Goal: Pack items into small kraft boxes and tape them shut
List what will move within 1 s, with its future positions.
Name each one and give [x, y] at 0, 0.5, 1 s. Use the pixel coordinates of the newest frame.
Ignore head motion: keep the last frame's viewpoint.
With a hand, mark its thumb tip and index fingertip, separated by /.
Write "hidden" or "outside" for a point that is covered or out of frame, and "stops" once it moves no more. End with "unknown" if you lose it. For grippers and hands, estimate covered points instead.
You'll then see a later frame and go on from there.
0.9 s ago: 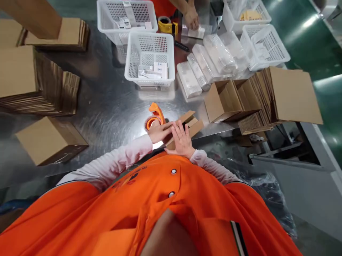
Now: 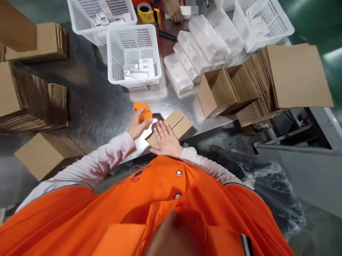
orange tape dispenser: [142, 114] [191, 100] [182, 104]
left hand: [151, 121]/[145, 107] [204, 90]/[194, 92] [194, 101]/[186, 101]

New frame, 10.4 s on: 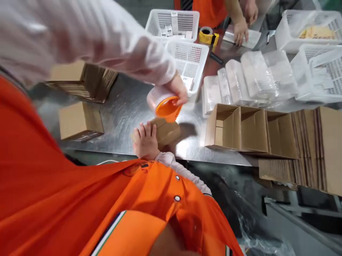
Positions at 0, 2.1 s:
orange tape dispenser: [166, 105] [152, 106]
small kraft box: [159, 133] [171, 119]
left hand: [172, 119]/[170, 114] [157, 116]/[155, 110]
right hand: [132, 142]/[136, 129] [191, 134]/[201, 127]

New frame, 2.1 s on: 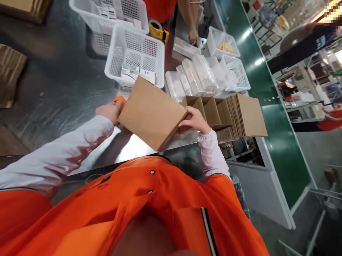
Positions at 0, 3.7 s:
orange tape dispenser: [119, 104] [108, 124]
small kraft box: [152, 114] [144, 130]
bubble-wrapped pack: [174, 85] [146, 129]
left hand: [130, 114]/[123, 108] [156, 101]/[152, 102]
right hand: [174, 123]/[180, 116] [143, 136]/[156, 126]

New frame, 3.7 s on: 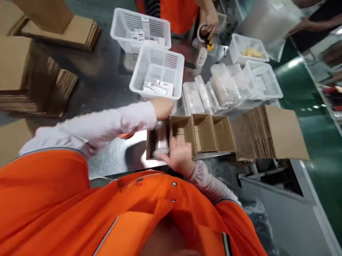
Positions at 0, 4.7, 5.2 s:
bubble-wrapped pack: [161, 137] [169, 138] [169, 138]
left hand: [172, 112]/[169, 113] [199, 126]/[205, 126] unknown
right hand: [157, 148]/[170, 137] [205, 146]/[203, 148] [205, 142]/[202, 145]

